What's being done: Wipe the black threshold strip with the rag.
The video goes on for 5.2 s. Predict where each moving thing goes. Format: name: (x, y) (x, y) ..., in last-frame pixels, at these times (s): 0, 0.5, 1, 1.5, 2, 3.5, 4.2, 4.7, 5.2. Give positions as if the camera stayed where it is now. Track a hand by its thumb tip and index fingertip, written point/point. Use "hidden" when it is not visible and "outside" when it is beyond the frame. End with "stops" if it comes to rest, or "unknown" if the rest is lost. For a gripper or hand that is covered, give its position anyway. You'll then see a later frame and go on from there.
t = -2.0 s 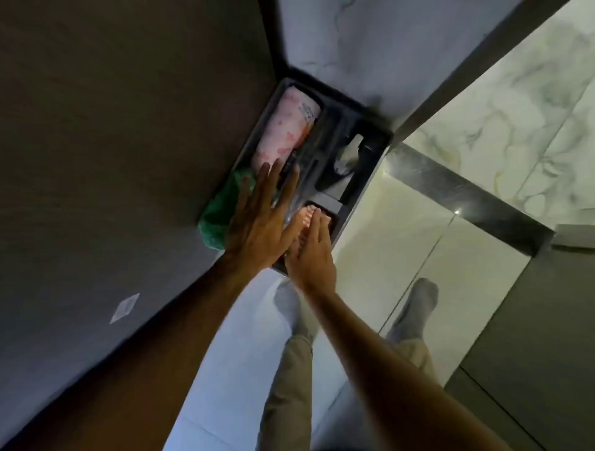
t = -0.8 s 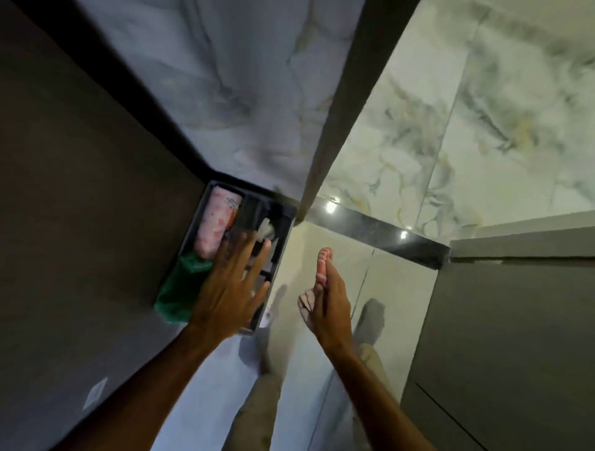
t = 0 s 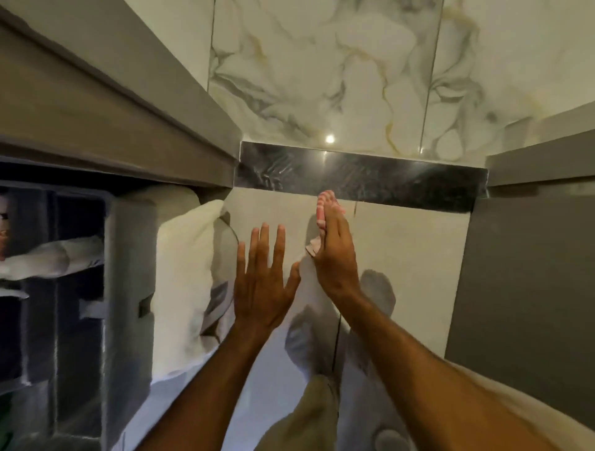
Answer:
red and white checkered rag: (323, 216) (317, 171) (299, 172) (283, 179) (284, 174) (328, 189) (399, 177) (435, 175) (449, 184)
left hand: (299, 260)/(277, 227) (285, 235)/(273, 214) (277, 234)/(263, 215) (274, 231)/(256, 213) (271, 231)/(250, 215) (293, 229)/(281, 209) (330, 229)/(325, 205) (336, 227)/(330, 203) (356, 224)/(353, 199)
right hand: (321, 219)/(329, 194) (303, 183)/(317, 165) (291, 192)/(293, 167) (279, 199)/(275, 174) (280, 194)/(275, 169) (322, 208)/(323, 183) (382, 184)/(403, 167) (417, 177)/(443, 164) (431, 183)/(457, 173)

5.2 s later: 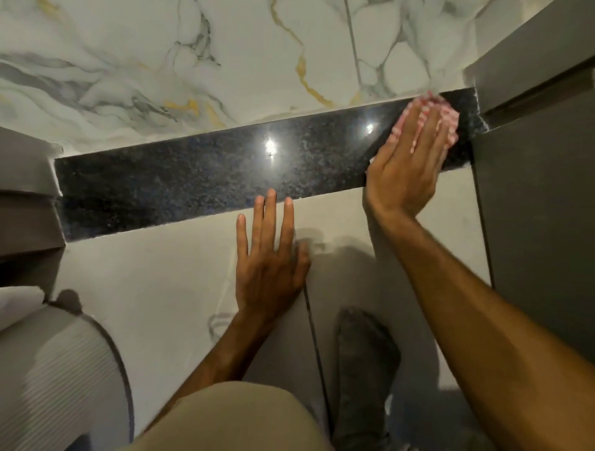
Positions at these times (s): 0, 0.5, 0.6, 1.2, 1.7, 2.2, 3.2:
red and white checkered rag: (426, 123) (378, 131) (312, 108) (359, 107) (293, 120) (265, 129) (269, 150)
left hand: (299, 238)/(282, 199) (293, 237)/(274, 196) (291, 236)/(270, 197) (289, 236)/(264, 197) (280, 237)/(256, 201) (227, 275)/(204, 238) (203, 272)/(171, 243)
right hand: (396, 132)/(433, 100) (351, 148)/(381, 113) (295, 140)/(302, 92) (340, 133)/(364, 90) (281, 150)/(295, 104) (248, 156)/(273, 113) (252, 175)/(266, 129)

